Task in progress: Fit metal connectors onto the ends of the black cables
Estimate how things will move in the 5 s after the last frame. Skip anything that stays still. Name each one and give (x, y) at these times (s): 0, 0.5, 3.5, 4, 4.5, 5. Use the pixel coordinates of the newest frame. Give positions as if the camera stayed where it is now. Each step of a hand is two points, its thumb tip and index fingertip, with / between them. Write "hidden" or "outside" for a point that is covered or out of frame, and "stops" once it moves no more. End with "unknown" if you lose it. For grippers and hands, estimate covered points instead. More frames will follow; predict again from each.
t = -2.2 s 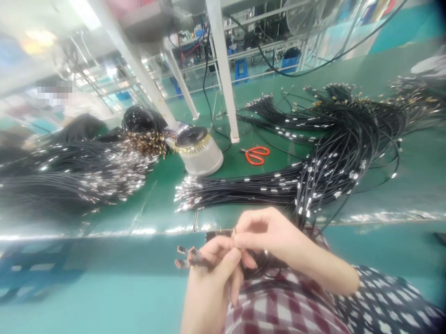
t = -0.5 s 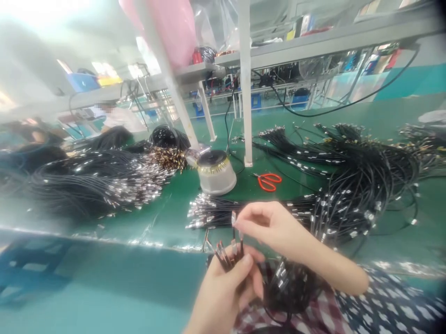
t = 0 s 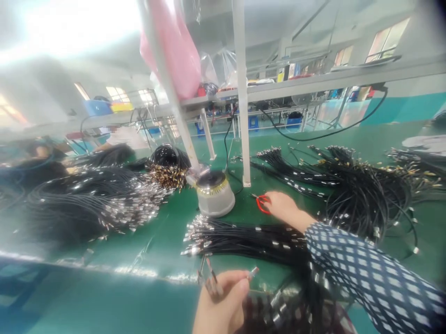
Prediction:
bunch of black cables with metal plugs: (215, 290) (224, 291) hidden hidden (207, 303) (218, 326)
red-handled scissors: (263, 203) (265, 206) hidden (270, 212) stops
small yellow tape strip: hidden hidden hidden hidden (255, 264) (258, 300)
small yellow tape strip: hidden hidden hidden hidden (244, 254) (250, 274)
left hand: (244, 278)/(247, 280) (256, 275)/(254, 282) unknown
right hand: (261, 204)/(261, 203) (262, 208)/(263, 208) (222, 166)/(223, 168) (222, 165)/(223, 161) (286, 254)/(257, 260) (292, 292)/(259, 301)

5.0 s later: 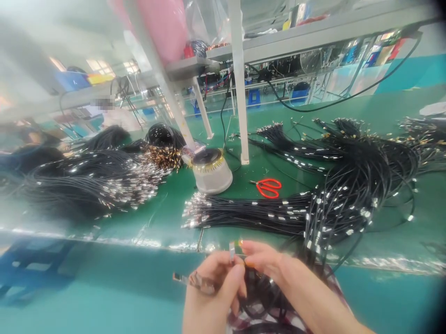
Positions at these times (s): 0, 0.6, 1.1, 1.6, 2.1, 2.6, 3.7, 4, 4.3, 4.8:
bunch of black cables with metal plugs: (209, 287) (208, 287) (207, 288) (208, 289) (208, 288) (206, 281) (208, 275) (205, 279) (207, 276) (216, 272)
small yellow tape strip: (247, 265) (252, 250) (237, 255) (237, 254) (236, 255) (234, 251) (235, 254) (235, 257) hidden hidden
small yellow tape strip: (240, 243) (251, 231) (239, 239) (239, 238) (238, 241) (239, 239) (236, 242) (235, 245) (230, 244) (234, 222)
left hand: (242, 262)/(242, 270) (239, 264)/(232, 261) (241, 266)/(233, 251) (240, 266)/(235, 252) (241, 267)/(234, 250) (235, 255)/(232, 251) (239, 256)/(239, 273) (240, 263)/(234, 273) (239, 261)/(239, 275) (247, 259)/(249, 279)
right hand: (280, 258)/(248, 265) (251, 248)/(255, 260) (238, 260)/(244, 266) (239, 258)/(246, 265) (237, 256)/(245, 264) (235, 254)/(243, 264) (237, 252)/(243, 264) (238, 255)/(241, 265) (232, 255)/(238, 261) (244, 256)/(233, 243)

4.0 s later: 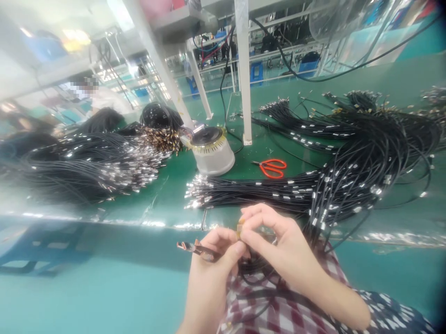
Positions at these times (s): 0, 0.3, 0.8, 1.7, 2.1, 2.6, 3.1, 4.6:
bunch of black cables with metal plugs: (209, 255) (211, 252) (221, 248) (224, 254) (225, 261) (225, 264) (227, 265) (229, 264)
small yellow tape strip: (240, 223) (234, 222) (238, 200) (255, 211) (257, 237) (252, 237) (250, 238) (258, 238)
left hand: (245, 240)/(238, 249) (244, 238)/(244, 250) (252, 236)/(253, 254) (260, 242)/(258, 249) (258, 244)/(255, 251) (261, 247)/(254, 256) (262, 247)/(256, 256) (260, 242)/(260, 254)
right hand: (243, 232)/(246, 242) (236, 233)/(242, 238) (249, 233)/(238, 221) (266, 230)/(262, 219) (260, 235)/(278, 233) (255, 234)/(275, 237) (254, 233)/(273, 238) (258, 231)/(270, 249)

